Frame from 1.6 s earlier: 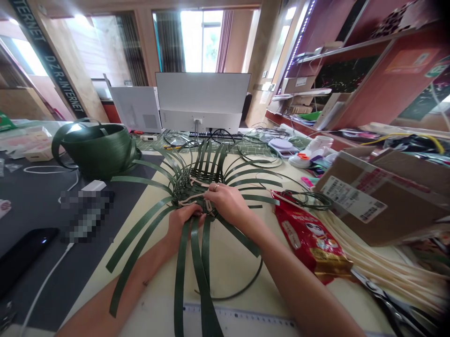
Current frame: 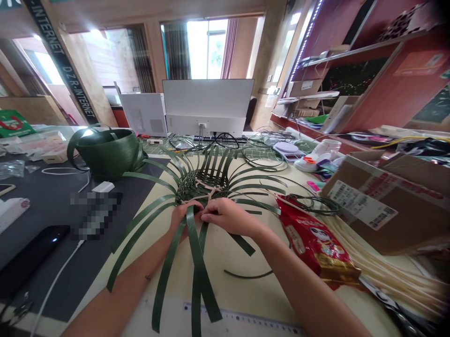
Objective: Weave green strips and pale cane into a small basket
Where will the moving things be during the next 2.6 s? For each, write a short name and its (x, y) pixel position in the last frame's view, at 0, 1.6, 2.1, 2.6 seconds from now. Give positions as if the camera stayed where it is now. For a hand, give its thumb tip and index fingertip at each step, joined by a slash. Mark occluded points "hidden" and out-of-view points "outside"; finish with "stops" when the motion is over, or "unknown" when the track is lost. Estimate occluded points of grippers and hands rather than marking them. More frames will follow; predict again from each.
long thin green weaving strip: (253, 275) (261, 267) (264, 275) (264, 279)
left hand: (202, 211)/(202, 211) (203, 214)/(204, 214) (201, 207)/(200, 213) (191, 216)/(198, 212)
right hand: (202, 214)/(205, 223) (208, 213)/(208, 217) (212, 212)/(219, 219) (213, 213)/(219, 218)

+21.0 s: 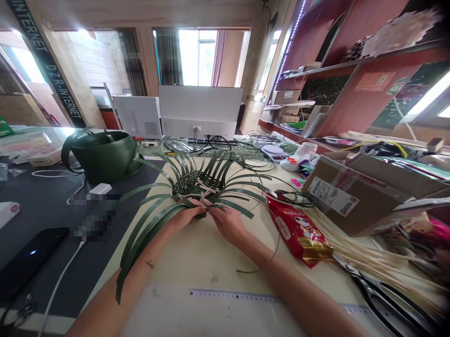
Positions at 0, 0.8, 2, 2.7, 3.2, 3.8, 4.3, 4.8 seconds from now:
green woven basket in progress: (198, 187) (203, 191) (202, 192) (202, 191) (203, 191) stops
long thin green weaving strip: (276, 246) (265, 248) (260, 250) (263, 250) (258, 254) (237, 270) (233, 259) (246, 239)
left hand: (207, 207)/(207, 208) (186, 210)/(185, 210) (195, 210)/(196, 212) (194, 207)/(196, 211) (196, 207)/(198, 209) (197, 207)/(195, 209) (202, 195)/(196, 206) (201, 198)/(195, 206)
right hand: (213, 213)/(207, 209) (201, 224)/(192, 218) (202, 213)/(199, 214) (205, 217)/(194, 212) (210, 213)/(206, 209) (211, 208)/(210, 208) stops

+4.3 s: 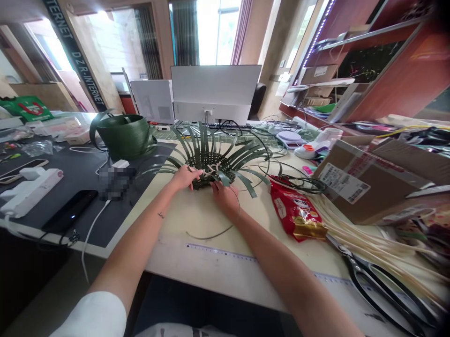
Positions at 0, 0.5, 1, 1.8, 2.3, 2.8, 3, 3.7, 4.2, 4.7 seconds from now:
green woven basket in progress: (211, 169) (209, 169) (208, 168) (204, 166) stops
long thin green weaving strip: (229, 227) (242, 212) (253, 213) (245, 218) (249, 216) (243, 213) (239, 211) (263, 223) (234, 181) (234, 186)
left hand: (204, 171)/(199, 181) (203, 173)/(197, 181) (201, 183)/(199, 185) (199, 181)/(200, 181) (197, 181)/(200, 181) (198, 185)/(200, 182) (198, 185)/(201, 182) (197, 184)/(201, 184) (199, 185)/(199, 186) (196, 177)/(195, 189)
right hand: (213, 183)/(213, 184) (212, 185)/(212, 184) (213, 183)/(210, 181) (196, 208)/(194, 211) (223, 193)/(220, 194) unknown

